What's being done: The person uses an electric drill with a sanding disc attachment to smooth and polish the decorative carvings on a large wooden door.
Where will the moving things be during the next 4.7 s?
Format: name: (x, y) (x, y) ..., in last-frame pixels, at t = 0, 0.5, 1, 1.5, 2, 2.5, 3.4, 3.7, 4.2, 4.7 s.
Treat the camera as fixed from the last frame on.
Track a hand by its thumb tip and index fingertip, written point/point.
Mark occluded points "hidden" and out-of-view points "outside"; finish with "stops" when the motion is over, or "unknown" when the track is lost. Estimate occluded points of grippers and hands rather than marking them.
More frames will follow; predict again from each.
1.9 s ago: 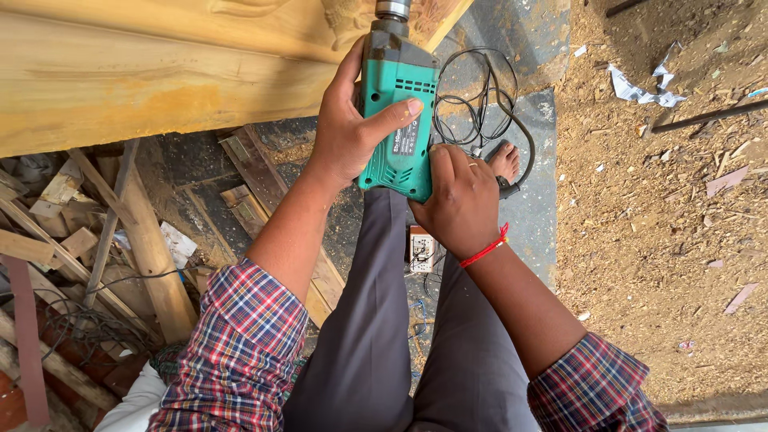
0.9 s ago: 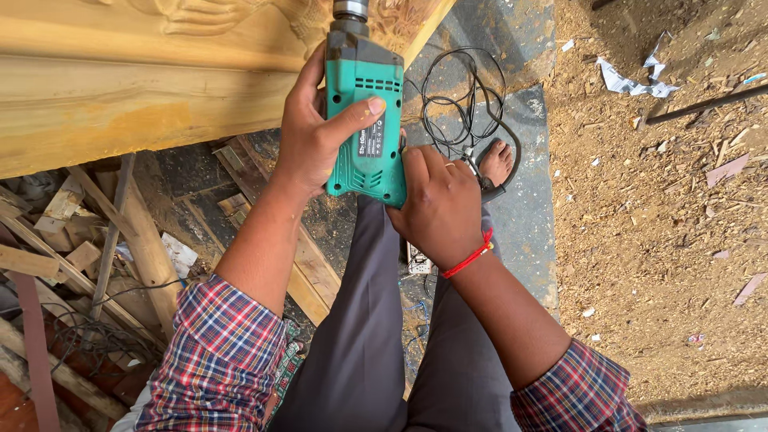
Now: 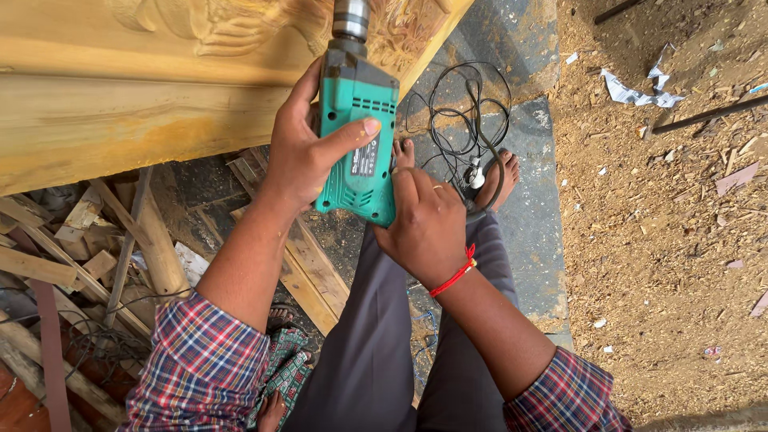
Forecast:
teal electric drill with red sanding disc: (358, 125) (357, 122) (351, 131) (354, 136) (379, 127) (383, 117) (399, 118) (400, 119) (403, 109) (403, 107)
left hand: (370, 128)/(349, 61) (368, 129)/(348, 63) (369, 129)/(345, 61) (370, 133)/(351, 75) (395, 125)/(382, 76) (401, 115)/(384, 52) (430, 112)/(411, 87) (428, 113)/(411, 87) (430, 109)/(410, 86) (430, 105)/(410, 82)
right hand: (376, 219)/(396, 176) (378, 216)/(396, 178) (379, 222)/(392, 181) (374, 227)/(390, 188) (383, 217)/(404, 182) (409, 203)/(422, 161) (434, 178)/(439, 145) (432, 176)/(438, 147) (432, 176)/(440, 147) (428, 171)/(439, 145)

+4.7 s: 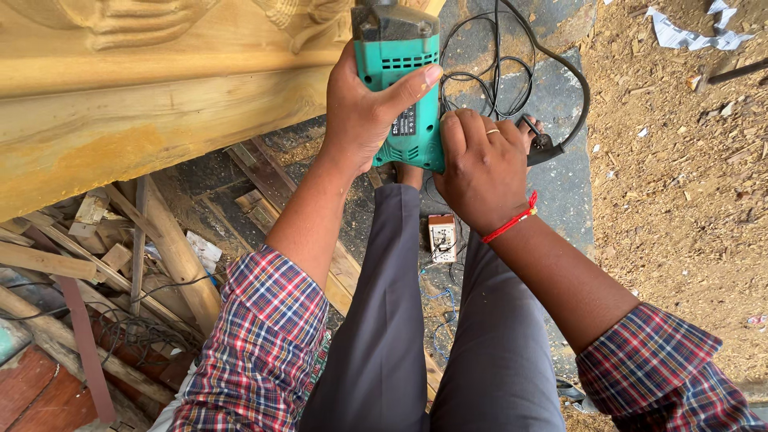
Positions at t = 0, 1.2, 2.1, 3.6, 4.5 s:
teal electric drill with red sanding disc: (400, 79) (373, 80) (353, 73) (300, 67) outside
left hand: (431, 75)/(406, 47) (409, 81)/(384, 46) (391, 76)/(363, 43) (284, 63)/outside outside
right hand: (434, 152)/(445, 121) (405, 171)/(420, 139) (391, 179)/(410, 141) (398, 135)/(386, 59) (211, 428)/(201, 356)

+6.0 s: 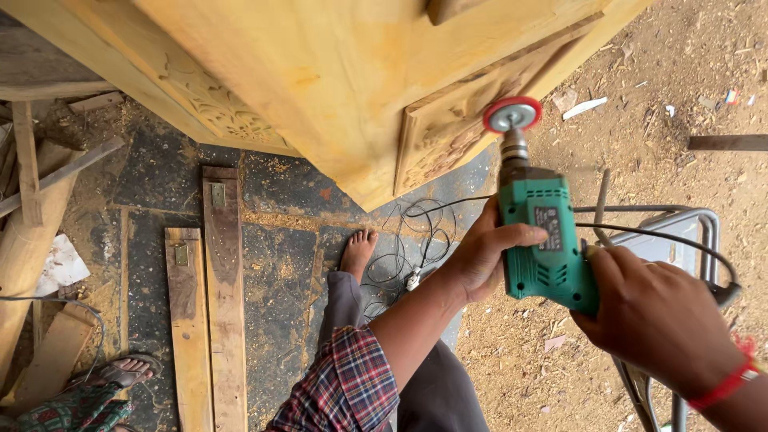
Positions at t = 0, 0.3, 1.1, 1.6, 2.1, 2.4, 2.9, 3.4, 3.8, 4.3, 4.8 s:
teal electric drill with red sanding disc: (535, 216) (523, 217) (571, 144) (560, 143) (560, 143) (571, 138) (566, 143) (571, 139) (568, 145) (567, 144) (552, 142)
left hand: (540, 230)/(541, 196) (551, 228)/(518, 190) (594, 149)/(568, 129) (587, 143)/(555, 125) (592, 143)/(557, 125) (599, 143)/(561, 124) (596, 143)/(558, 123) (597, 149)/(559, 126) (593, 154)/(560, 133) (597, 154)/(564, 129) (578, 155)/(543, 125)
right hand: (578, 307)/(594, 258) (557, 244)/(560, 219) (538, 180)/(577, 164) (534, 179)/(559, 156) (538, 179)/(562, 151) (543, 175)/(569, 145) (540, 176)/(569, 146) (539, 178)/(565, 154) (533, 180)/(560, 157) (532, 177)/(561, 157) (520, 174)/(547, 157)

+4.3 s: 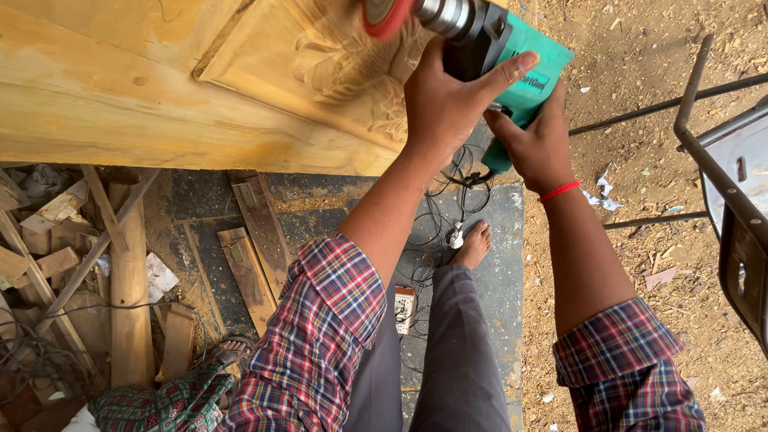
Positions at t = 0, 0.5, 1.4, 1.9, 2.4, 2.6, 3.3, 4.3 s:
teal electric drill with red sanding disc: (511, 61) (487, 67) (463, 86) (467, 110) (443, 133) (447, 138) (436, 139) (452, 140)
left hand: (524, 67)/(487, 46) (493, 79)/(454, 52) (468, 98)/(433, 73) (482, 112)/(446, 83) (456, 130)/(423, 102) (461, 137)/(426, 111) (442, 148)/(412, 126) (461, 149)/(430, 129)
right hand: (493, 115)/(531, 77) (474, 116)/(511, 83) (455, 130)/(488, 95) (448, 157)/(474, 123) (428, 173)/(460, 135) (433, 178)/(459, 147) (429, 182)/(463, 155) (442, 177)/(475, 153)

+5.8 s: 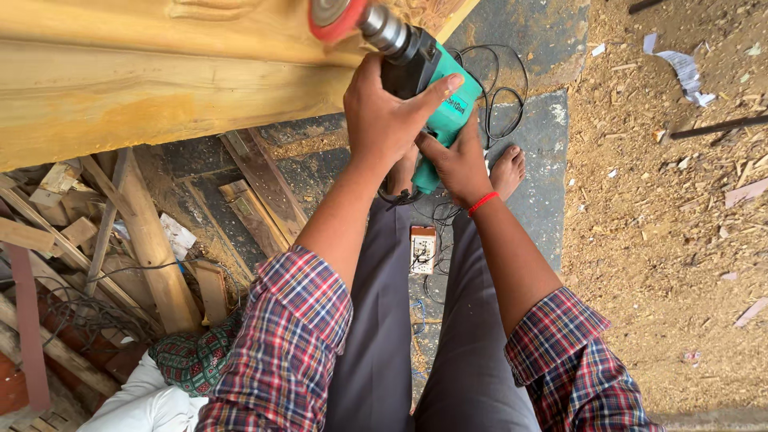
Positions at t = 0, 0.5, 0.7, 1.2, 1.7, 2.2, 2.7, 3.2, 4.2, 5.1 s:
teal electric drill with red sanding disc: (437, 84) (417, 96) (416, 116) (422, 115) (423, 115) (439, 111) (438, 113) (441, 90) (467, 81) (401, 85)
left hand: (453, 80)/(405, 60) (435, 99)/(394, 71) (439, 115)/(401, 86) (445, 114)/(405, 85) (449, 117)/(411, 91) (467, 98)/(424, 72) (468, 97)/(426, 78) (475, 67)/(425, 49) (478, 58)/(462, 44) (435, 92)/(429, 63)
right hand: (418, 135)/(446, 95) (402, 146)/(433, 112) (400, 160)/(431, 128) (403, 159)/(433, 125) (399, 161)/(422, 134) (405, 151)/(422, 128) (403, 148)/(413, 132) (400, 132)/(429, 106) (439, 145)/(435, 120) (383, 183)/(413, 167)

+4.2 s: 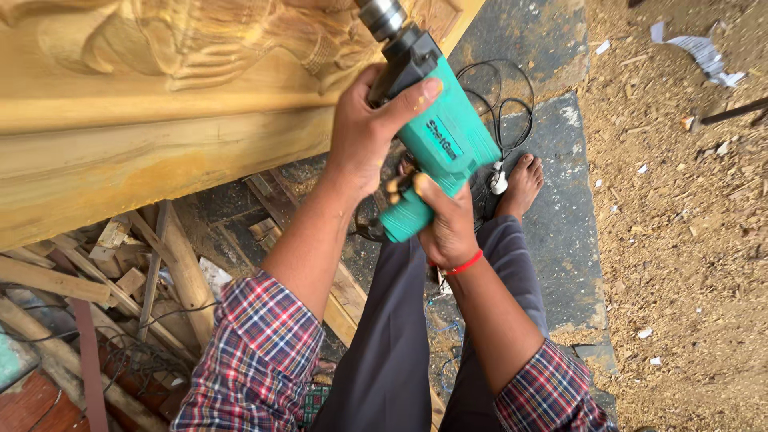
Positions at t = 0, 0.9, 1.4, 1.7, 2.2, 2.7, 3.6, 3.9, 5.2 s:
teal electric drill with red sanding disc: (434, 110) (362, 132) (434, 137) (420, 156) (420, 137) (437, 142) (431, 138) (434, 145) (433, 116)
left hand: (431, 93)/(421, 76) (384, 139)/(385, 107) (451, 155)/(459, 115) (438, 167)/(441, 132) (437, 151)/(439, 116) (459, 153)/(460, 116) (456, 162)/(455, 123) (458, 166)/(456, 127) (448, 122)/(452, 105)
right hand: (419, 177)/(418, 148) (368, 222)/(395, 203) (413, 252)/(448, 227) (404, 258)/(438, 231) (400, 243)/(438, 228) (405, 244)/(443, 223) (393, 250)/(432, 235) (396, 252)/(437, 236) (398, 211)/(430, 198)

